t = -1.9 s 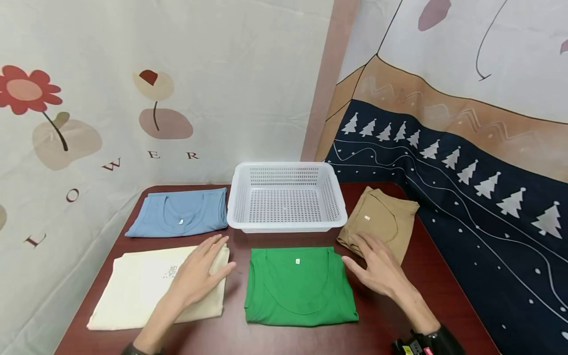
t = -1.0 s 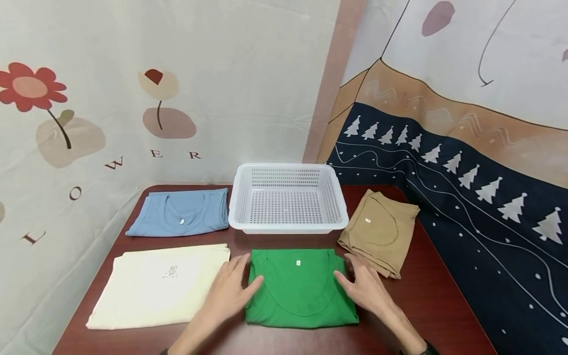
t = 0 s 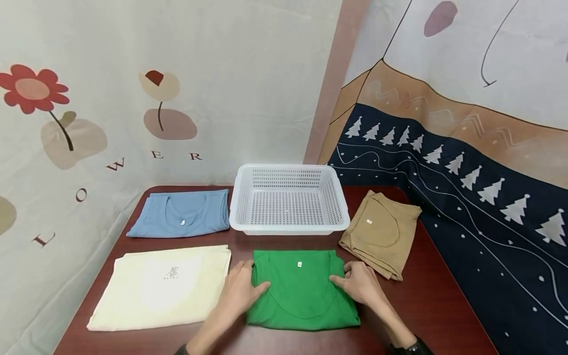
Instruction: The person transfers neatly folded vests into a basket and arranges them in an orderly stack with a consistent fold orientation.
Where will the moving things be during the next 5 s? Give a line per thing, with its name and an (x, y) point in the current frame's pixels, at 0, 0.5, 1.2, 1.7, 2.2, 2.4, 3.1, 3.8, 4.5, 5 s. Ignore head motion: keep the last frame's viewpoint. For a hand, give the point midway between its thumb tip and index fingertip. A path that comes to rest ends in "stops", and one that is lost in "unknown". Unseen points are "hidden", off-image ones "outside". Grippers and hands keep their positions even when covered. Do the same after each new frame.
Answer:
folded green vest: (302, 289) (301, 290) (300, 287) (300, 288) (301, 287) (300, 286) (299, 279) (294, 260) (293, 235) (290, 217)
left hand: (261, 275) (262, 275) (266, 270) (266, 271) (262, 268) (258, 267) (253, 258) (246, 241) (248, 216) (250, 201)
right hand: (339, 277) (337, 275) (334, 272) (335, 270) (338, 267) (338, 266) (338, 258) (335, 240) (333, 217) (331, 203)

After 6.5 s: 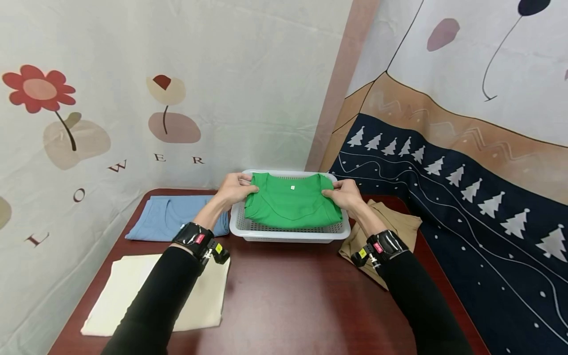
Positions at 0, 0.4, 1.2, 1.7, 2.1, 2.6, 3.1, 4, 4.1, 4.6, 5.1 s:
folded green vest: (292, 202) (292, 205) (289, 209) (288, 211) stops
left hand: (256, 184) (258, 187) (258, 196) (257, 202) (258, 206) (259, 208) (264, 207) (267, 200) (268, 199) (273, 193) (268, 194)
right hand: (329, 189) (329, 196) (323, 202) (321, 205) (321, 208) (321, 210) (315, 212) (310, 207) (310, 207) (308, 197) (306, 197)

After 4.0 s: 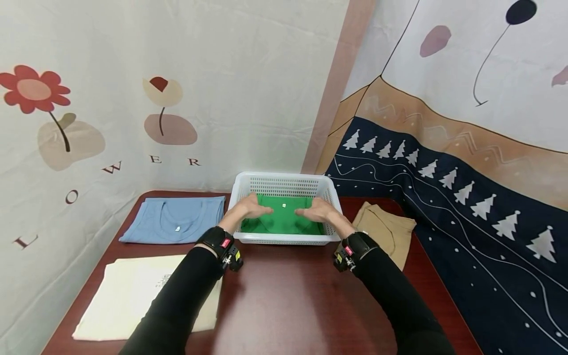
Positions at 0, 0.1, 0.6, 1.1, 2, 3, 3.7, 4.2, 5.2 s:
left hand: (263, 202) (264, 201) (269, 195) (265, 196) (232, 216) (152, 237) (121, 256) (115, 267) (107, 286)
right hand: (306, 209) (306, 209) (304, 199) (302, 199) (290, 216) (237, 242) (208, 273) (216, 275) (212, 280)

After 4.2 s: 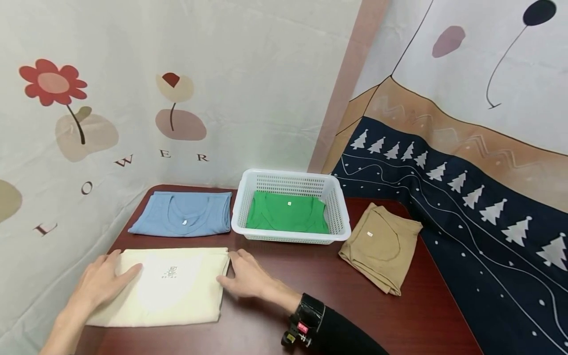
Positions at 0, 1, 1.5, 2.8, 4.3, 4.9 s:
folded cream vest: (162, 286) (161, 286) (159, 285) (162, 286) (223, 276) (259, 257)
left hand: (125, 258) (117, 276) (117, 275) (121, 279) (180, 256) (217, 235)
right hand: (222, 269) (218, 274) (206, 278) (212, 277) (275, 263) (308, 246)

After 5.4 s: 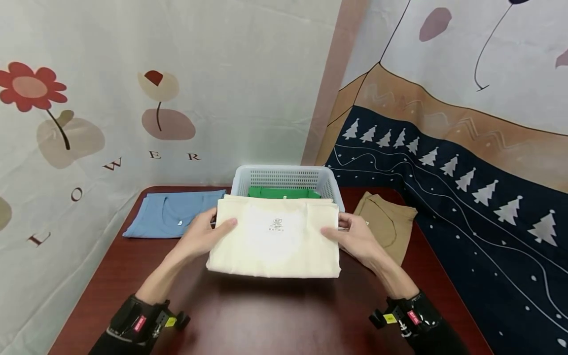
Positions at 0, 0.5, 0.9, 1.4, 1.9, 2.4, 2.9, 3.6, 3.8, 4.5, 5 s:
folded cream vest: (276, 237) (285, 219) (285, 204) (284, 192) (284, 190) (284, 196) (283, 202) stops
left hand: (234, 217) (244, 202) (247, 189) (247, 179) (248, 180) (247, 188) (247, 188) (252, 194) stops
right hand: (323, 226) (332, 208) (332, 194) (328, 180) (328, 179) (325, 187) (325, 193) (320, 200) stops

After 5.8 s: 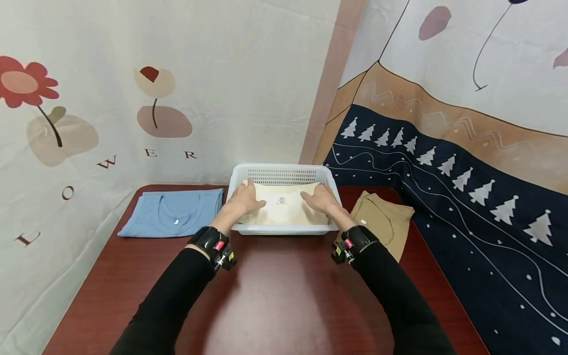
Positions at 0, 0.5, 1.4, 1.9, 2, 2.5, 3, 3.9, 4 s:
left hand: (257, 189) (263, 192) (268, 199) (275, 211) (279, 215) (313, 235) (344, 260) (355, 251) (355, 249)
right hand: (309, 194) (312, 188) (309, 195) (319, 202) (324, 203) (356, 204) (381, 205) (388, 203) (389, 204)

